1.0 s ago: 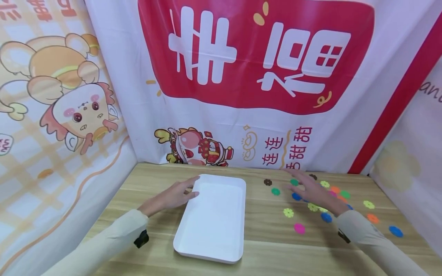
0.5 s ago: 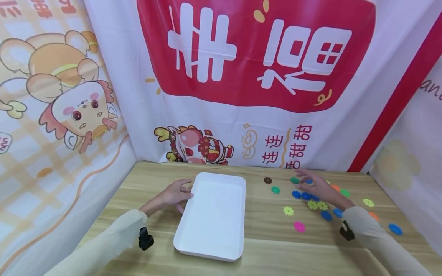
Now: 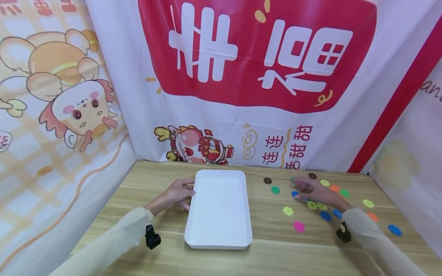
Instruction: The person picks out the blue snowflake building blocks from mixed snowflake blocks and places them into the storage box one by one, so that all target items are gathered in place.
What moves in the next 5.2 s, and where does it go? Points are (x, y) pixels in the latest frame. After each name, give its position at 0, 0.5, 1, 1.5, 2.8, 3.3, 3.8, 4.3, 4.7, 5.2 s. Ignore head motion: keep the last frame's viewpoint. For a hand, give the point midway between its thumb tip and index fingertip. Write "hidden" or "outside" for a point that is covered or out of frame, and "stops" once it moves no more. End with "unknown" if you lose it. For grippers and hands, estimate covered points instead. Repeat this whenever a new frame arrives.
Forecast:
blue snowflake block: (296, 194) (296, 193) (298, 191) (291, 182) (236, 177) (215, 183) (210, 183) stops
right hand: (289, 188) (289, 194) (289, 193) (283, 182) (236, 176) (215, 180) (213, 181) (228, 170) (249, 166) (282, 170)

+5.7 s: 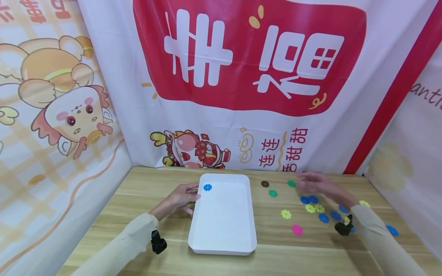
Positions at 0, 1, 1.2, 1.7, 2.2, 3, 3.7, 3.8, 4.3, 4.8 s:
blue snowflake block: (305, 200) (304, 198) (303, 198) (302, 196) (295, 186) (254, 180) (217, 190) (214, 193) (209, 196) (209, 197)
right hand: (295, 180) (300, 197) (300, 198) (300, 195) (294, 184) (254, 180) (217, 189) (214, 191) (209, 194) (215, 190)

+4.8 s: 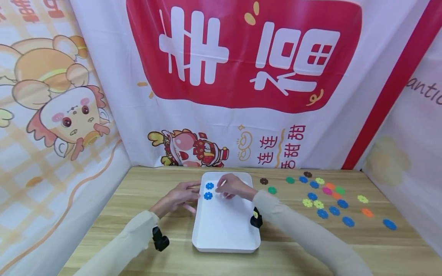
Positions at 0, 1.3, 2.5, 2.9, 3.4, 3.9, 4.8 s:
blue snowflake block: (312, 196) (312, 196) (312, 196) (309, 195) (309, 192) (301, 185) (262, 179)
right hand: (214, 188) (285, 178) (308, 195) (308, 196) (309, 192) (299, 184) (261, 177)

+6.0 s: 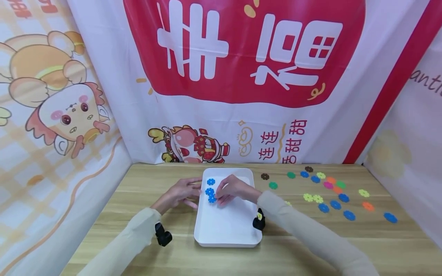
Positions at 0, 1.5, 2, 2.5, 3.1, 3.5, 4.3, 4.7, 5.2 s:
blue snowflake block: (323, 208) (323, 208) (323, 208) (323, 208) (323, 207) (322, 207) (278, 190) (249, 190) (222, 201)
right hand: (213, 195) (251, 177) (301, 192) (319, 206) (318, 207) (316, 205) (276, 187) (248, 187) (222, 196)

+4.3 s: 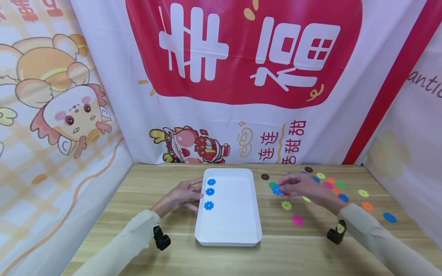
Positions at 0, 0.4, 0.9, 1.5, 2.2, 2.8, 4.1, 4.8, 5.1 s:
blue snowflake block: (278, 189) (249, 190) (222, 200) (207, 215) (207, 219) stops
right hand: (276, 186) (248, 187) (223, 196) (207, 210) (208, 212) (220, 186) (291, 168) (300, 176) (301, 177)

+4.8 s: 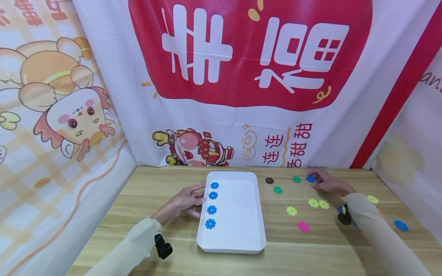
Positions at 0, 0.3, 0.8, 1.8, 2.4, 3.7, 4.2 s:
blue snowflake block: (311, 179) (312, 180) (312, 179) (275, 174) (234, 203) (208, 240) (208, 241)
right hand: (306, 180) (307, 181) (308, 181) (274, 173) (233, 199) (206, 234) (210, 229)

